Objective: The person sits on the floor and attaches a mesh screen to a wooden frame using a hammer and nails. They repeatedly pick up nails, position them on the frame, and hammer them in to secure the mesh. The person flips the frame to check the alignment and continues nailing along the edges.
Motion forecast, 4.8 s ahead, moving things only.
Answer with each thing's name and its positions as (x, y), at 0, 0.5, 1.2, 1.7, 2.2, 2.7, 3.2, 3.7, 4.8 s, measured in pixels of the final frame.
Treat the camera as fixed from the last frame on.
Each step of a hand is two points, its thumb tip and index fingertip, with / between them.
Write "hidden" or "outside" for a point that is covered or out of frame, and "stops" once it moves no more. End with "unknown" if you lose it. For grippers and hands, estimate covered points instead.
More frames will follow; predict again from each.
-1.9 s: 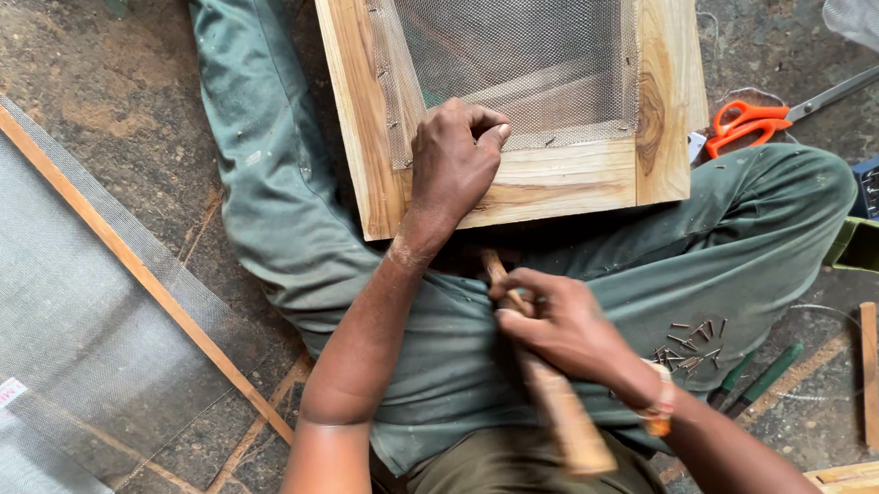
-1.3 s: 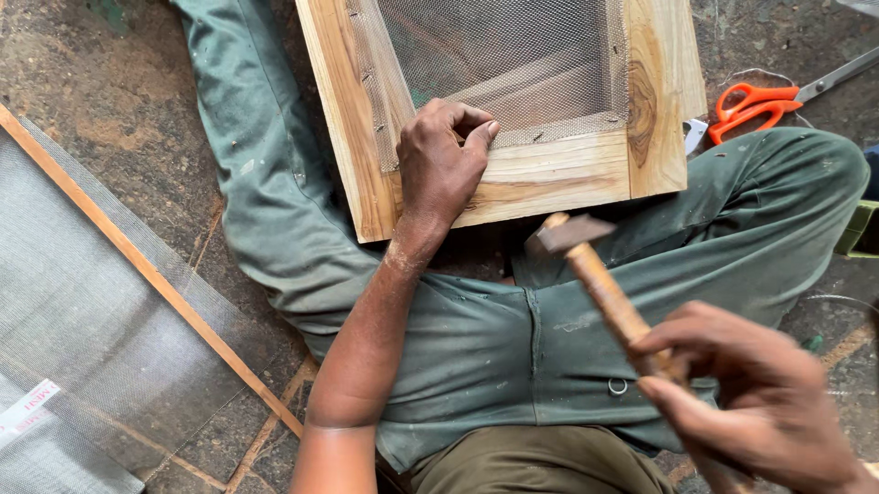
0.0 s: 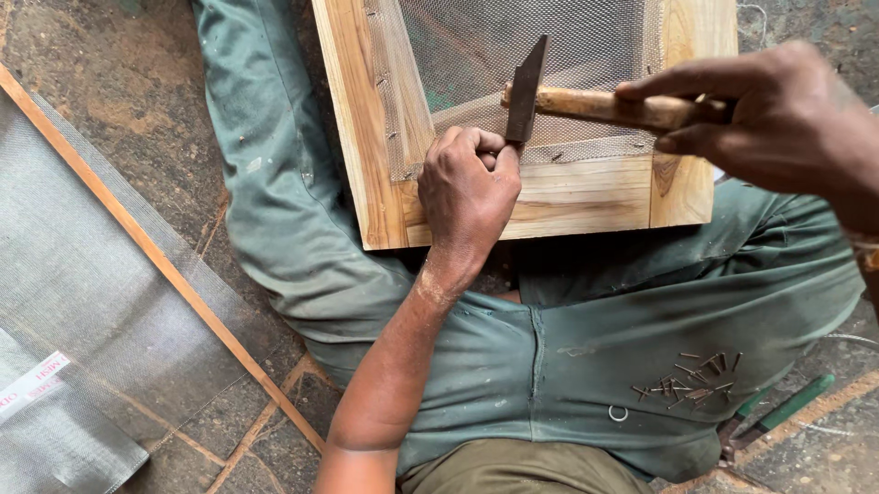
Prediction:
hammer with wooden handle: (639, 110) (633, 99) (658, 118) (645, 186) (628, 207) (618, 215) (633, 202) (623, 217) (637, 210)
wooden frame with mesh screen: (522, 93) (523, 94) (521, 91) (520, 89) (519, 89) (527, 79) (521, 80) (521, 70) (524, 66)
small metal nail: (518, 144) (517, 144) (512, 143) (511, 157) (513, 160) stops
left hand: (516, 146)/(501, 158) (516, 149)/(502, 161) (512, 149)/(504, 142) (515, 154)/(504, 155) (509, 156)/(500, 158) (516, 158)/(497, 168) (364, 116)/(329, 106) (370, 114)/(337, 104) (368, 110)/(338, 100)
right hand: (658, 142)/(630, 89) (661, 128)/(628, 80) (672, 145)/(662, 100) (650, 204)/(634, 167) (635, 218)/(616, 192) (638, 235)/(621, 207) (638, 238)/(631, 216) (624, 241)/(615, 214) (659, 232)/(625, 215)

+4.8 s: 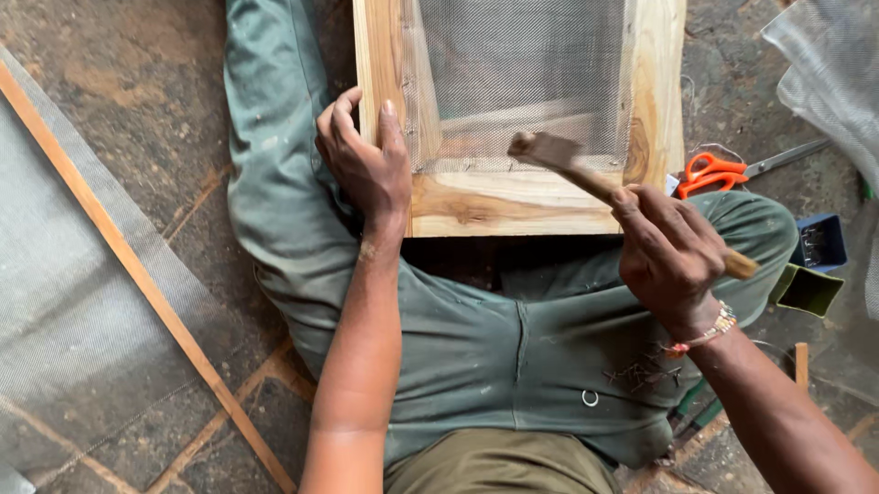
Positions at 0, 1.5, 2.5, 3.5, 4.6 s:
hammer with wooden handle: (615, 196) (534, 314) stops
wooden frame with mesh screen: (522, 85) outside outside outside outside
left hand: (386, 109)/(358, 98) (393, 75)/(369, 73) (392, 64)/(364, 60) (396, 83)/(375, 86) outside
right hand: (634, 212)/(612, 192) (483, 62)/outside (488, 15)/outside (641, 220)/(693, 166) (707, 94)/(752, 67)

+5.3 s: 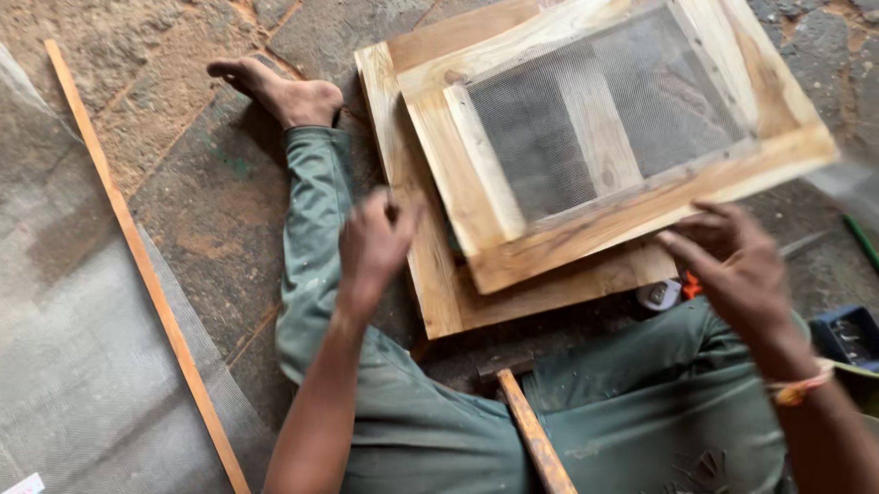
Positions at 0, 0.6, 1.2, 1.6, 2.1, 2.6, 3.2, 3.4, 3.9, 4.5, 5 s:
hammer with wooden handle: (537, 442) (537, 442) (537, 442) (537, 442) (537, 442) (537, 442) (537, 442) (537, 442) (537, 442) (537, 442) (564, 487)
wooden frame with mesh screen: (604, 121) (609, 128) (524, 196) (514, 255) (520, 256) (518, 258) (515, 260) (516, 261) (522, 264) (534, 263) (534, 263)
small metal nail: hidden hidden hidden hidden hidden hidden hidden outside outside (668, 483) (519, 298)
left hand: (419, 205)/(400, 218) (442, 166)/(416, 102) (451, 326)/(398, 299) (433, 324)/(403, 302) (423, 330)/(401, 309) (422, 331)/(400, 310) (423, 334)/(399, 310) (424, 333)/(399, 310) (433, 328)/(408, 307) (659, 483)/(674, 464) (517, 300)/(519, 293)
right hand: (667, 244)/(700, 205) (616, 258)/(646, 241) (653, 255)/(664, 216) outside/(781, 490) outside outside outside outside outside (677, 493)/(673, 484) (550, 489)/(558, 427)

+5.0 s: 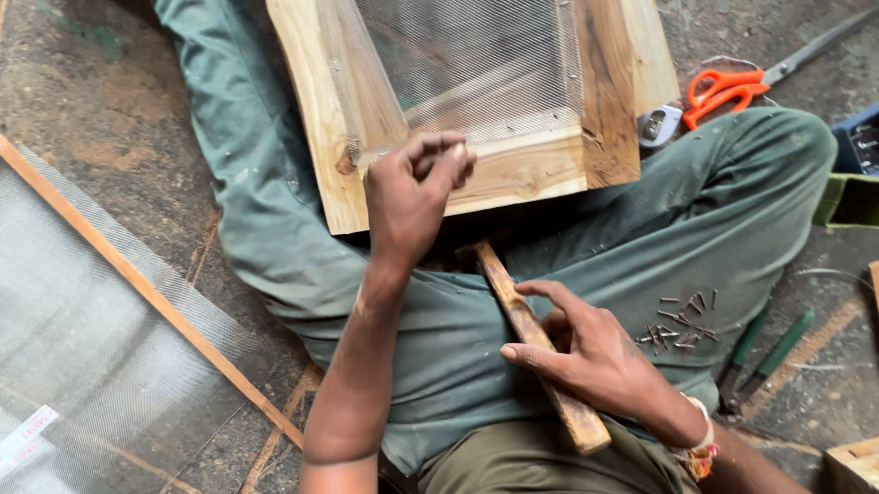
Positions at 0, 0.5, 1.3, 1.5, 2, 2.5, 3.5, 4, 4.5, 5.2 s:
hammer with wooden handle: (532, 333) (560, 339) (660, 290) (682, 264) (612, 118) (584, 76) (606, 125) (593, 160) (588, 165) (572, 190)
wooden frame with mesh screen: (464, 75) (454, 64) (458, 63) (456, 62) (440, 53) (432, 47) (443, 52) (443, 54) (444, 50) (436, 48)
small metal nail: (464, 147) (470, 111) (472, 114) (474, 115) (471, 117) (466, 112) (474, 123) (475, 125) (476, 130) (477, 137)
left hand: (460, 150)/(465, 140) (469, 111)/(461, 114) (471, 115)/(461, 123) (471, 113)/(463, 120) (469, 120)/(461, 126) (464, 117)/(457, 124) (470, 126)/(466, 121) (472, 127)/(465, 127) (471, 133)/(466, 132) (476, 140)/(466, 141)
right hand: (510, 351)/(520, 287) (548, 369)/(542, 305) (696, 394)/(713, 322) (703, 378)/(740, 290) (628, 149)/(617, 112) (610, 84)/(589, 63) (639, 147)/(628, 110) (600, 184)/(610, 139) (595, 189)/(602, 150) (585, 215)/(580, 183)

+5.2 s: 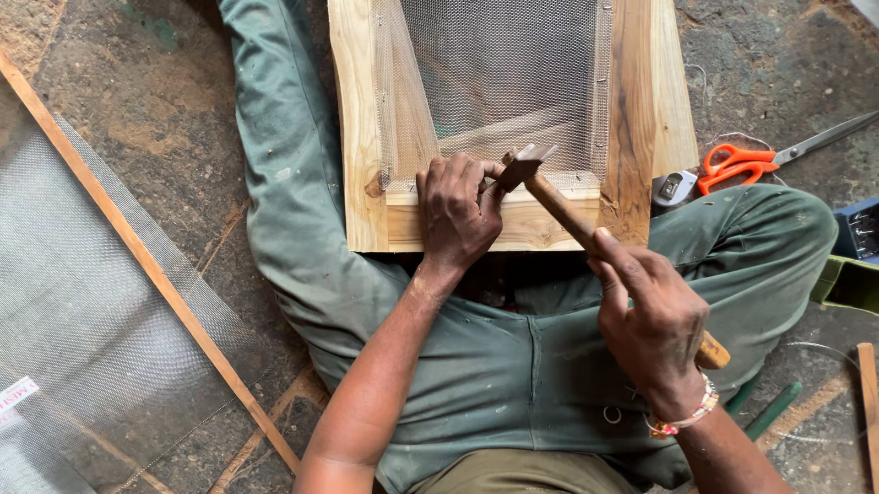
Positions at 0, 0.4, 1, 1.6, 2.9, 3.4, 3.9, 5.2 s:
hammer with wooden handle: (593, 239) (597, 232) (579, 244) (622, 206) (590, 239) (588, 236) (580, 273) (647, 298)
wooden frame with mesh screen: (497, 93) (495, 101) (498, 100) (496, 98) (493, 102) (491, 104) (490, 88) (506, 16)
left hand: (508, 180)/(498, 179) (502, 182)/(497, 180) (377, 144)/(355, 134) (373, 135)/(343, 128) (373, 136)/(347, 127) (371, 136)/(346, 130) (359, 135)/(335, 130) (374, 96)/(314, 66)
right hand: (603, 264)/(604, 233) (608, 257)/(610, 227) (605, 259)/(607, 229) (633, 251)/(638, 232) (622, 241)/(612, 221) (620, 246)/(609, 235) (613, 290)/(609, 270) (630, 185)/(623, 185)

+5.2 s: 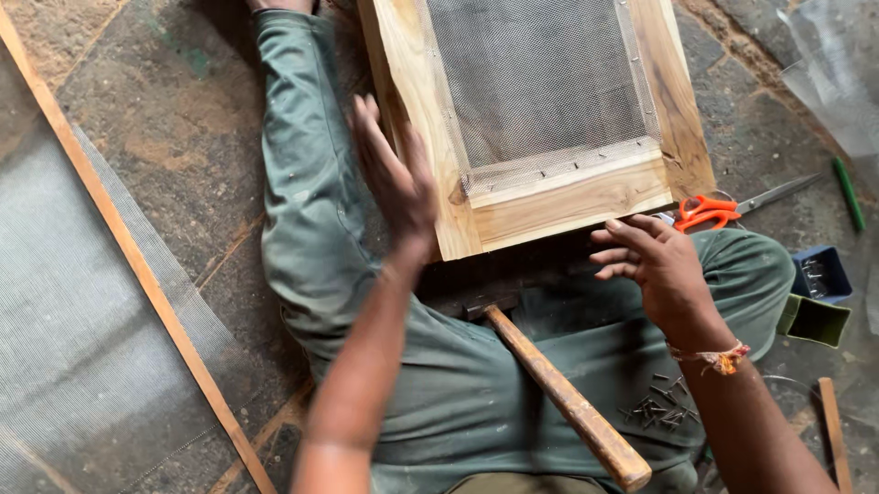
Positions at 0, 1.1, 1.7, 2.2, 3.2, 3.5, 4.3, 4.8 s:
wooden frame with mesh screen: (533, 80) (562, 71) (596, 92) (594, 118) (534, 175) (535, 180) (524, 189) (569, 166)
pile of small nails: (662, 405) (662, 405) (662, 405) (662, 405) (662, 405) (662, 405) (677, 455) (680, 452)
left hand: (414, 130)/(362, 100) (353, 32)/(320, 9) (410, 191)/(373, 193) (443, 273)/(409, 274) (434, 253)/(411, 244) (433, 252)/(413, 243) (431, 257)/(409, 245) (427, 249)/(395, 231)
right hand: (621, 223)/(613, 224) (684, 178)/(685, 165) (734, 182)/(782, 121) (747, 167)/(786, 115) (728, 448)/(729, 420) (719, 447)/(711, 412) (656, 452)/(689, 418) (668, 339)/(705, 308)

